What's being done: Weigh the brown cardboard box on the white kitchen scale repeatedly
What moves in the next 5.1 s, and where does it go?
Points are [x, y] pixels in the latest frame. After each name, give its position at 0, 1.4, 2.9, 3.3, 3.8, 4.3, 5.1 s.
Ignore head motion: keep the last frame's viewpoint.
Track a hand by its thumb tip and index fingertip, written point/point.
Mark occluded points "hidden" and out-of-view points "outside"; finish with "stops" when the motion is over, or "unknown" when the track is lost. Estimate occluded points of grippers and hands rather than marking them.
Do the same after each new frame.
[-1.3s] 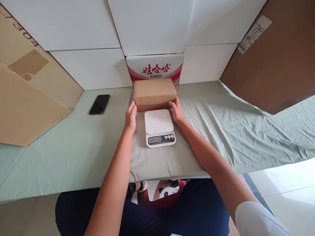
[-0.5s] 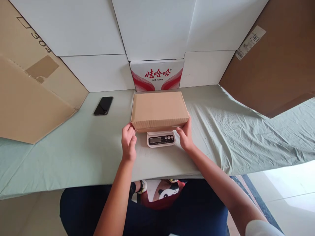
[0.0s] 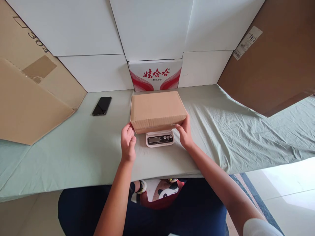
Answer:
small brown cardboard box: [158, 111] [159, 112] [158, 112] [156, 99] [154, 96] stops
left hand: [135, 136]/[131, 122] [128, 135]/[125, 121] [135, 134]/[134, 119] [139, 119]/[136, 106] unknown
right hand: [176, 124]/[180, 108] [188, 118]/[192, 107] [178, 123]/[179, 110] [175, 112]/[178, 99] [167, 103]/[171, 94] [170, 103]/[175, 94] [168, 105]/[168, 96]

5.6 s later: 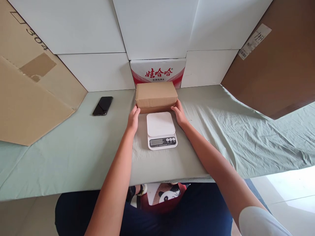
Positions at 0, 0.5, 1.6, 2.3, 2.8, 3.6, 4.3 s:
small brown cardboard box: [157, 97] [157, 94] [161, 113] stops
right hand: [171, 107]/[171, 98] [170, 106]/[173, 95] [177, 131]/[183, 115] [182, 128]/[189, 113] [196, 121]/[198, 113] [194, 122]/[194, 114] [190, 122]/[190, 115]

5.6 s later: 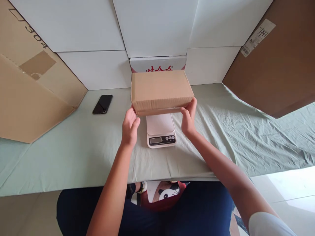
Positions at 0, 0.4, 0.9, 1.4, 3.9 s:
small brown cardboard box: [161, 92] [157, 94] [157, 95] [157, 95] [161, 111]
left hand: [139, 118]/[137, 105] [142, 105]/[142, 100] [138, 105]/[136, 99] [123, 104]/[121, 99] [136, 136]/[135, 123]
right hand: [181, 108]/[185, 97] [171, 102]/[175, 96] [174, 100]/[178, 94] [186, 101]/[189, 96] [179, 127]/[182, 112]

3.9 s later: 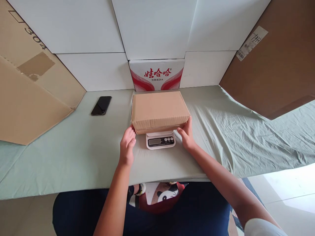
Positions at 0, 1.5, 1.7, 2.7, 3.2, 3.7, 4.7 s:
small brown cardboard box: [159, 112] [160, 112] [160, 112] [160, 112] [161, 113] [160, 106] [155, 96]
left hand: [135, 137]/[134, 124] [129, 137]/[124, 122] [123, 136]/[121, 122] [125, 135]/[123, 122] [132, 135]/[131, 121] [138, 128]/[137, 115] unknown
right hand: [177, 128]/[180, 113] [187, 121]/[192, 109] [194, 118]/[197, 109] [190, 118]/[191, 111] [184, 123]/[185, 111] [178, 120]/[180, 109] [179, 100]/[185, 94]

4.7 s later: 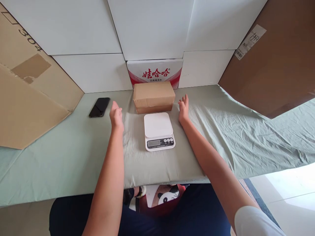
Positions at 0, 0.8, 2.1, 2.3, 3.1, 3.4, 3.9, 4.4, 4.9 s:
small brown cardboard box: [154, 97] [154, 97] [159, 111] [158, 113] [159, 113] [159, 114] [159, 114] [159, 114] [159, 109]
right hand: [178, 100]/[185, 94] [178, 101]/[183, 95] [176, 127]/[182, 110] unknown

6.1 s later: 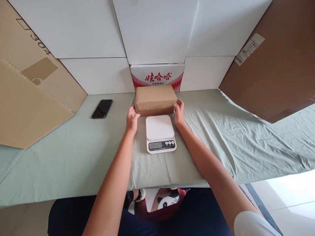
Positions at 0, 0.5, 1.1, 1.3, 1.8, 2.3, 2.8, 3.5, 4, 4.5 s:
small brown cardboard box: [156, 100] [156, 101] [157, 100] [159, 99] [162, 114] [161, 117] stops
left hand: [141, 115]/[138, 105] [138, 114]/[138, 105] [142, 115]/[143, 104] [142, 118]/[142, 104] [140, 142]/[137, 125] [140, 145]/[135, 128] [141, 144]/[135, 127] [138, 142]/[129, 125] [138, 142]/[129, 125] [139, 142]/[131, 125]
right hand: [174, 105]/[176, 101] [175, 107]/[177, 101] [170, 108]/[172, 102] [174, 109]/[178, 102] [177, 129]/[185, 112] [178, 129]/[182, 114] [180, 128]/[182, 114] [189, 123]/[193, 112] [189, 123]/[189, 113] [188, 128]/[187, 117]

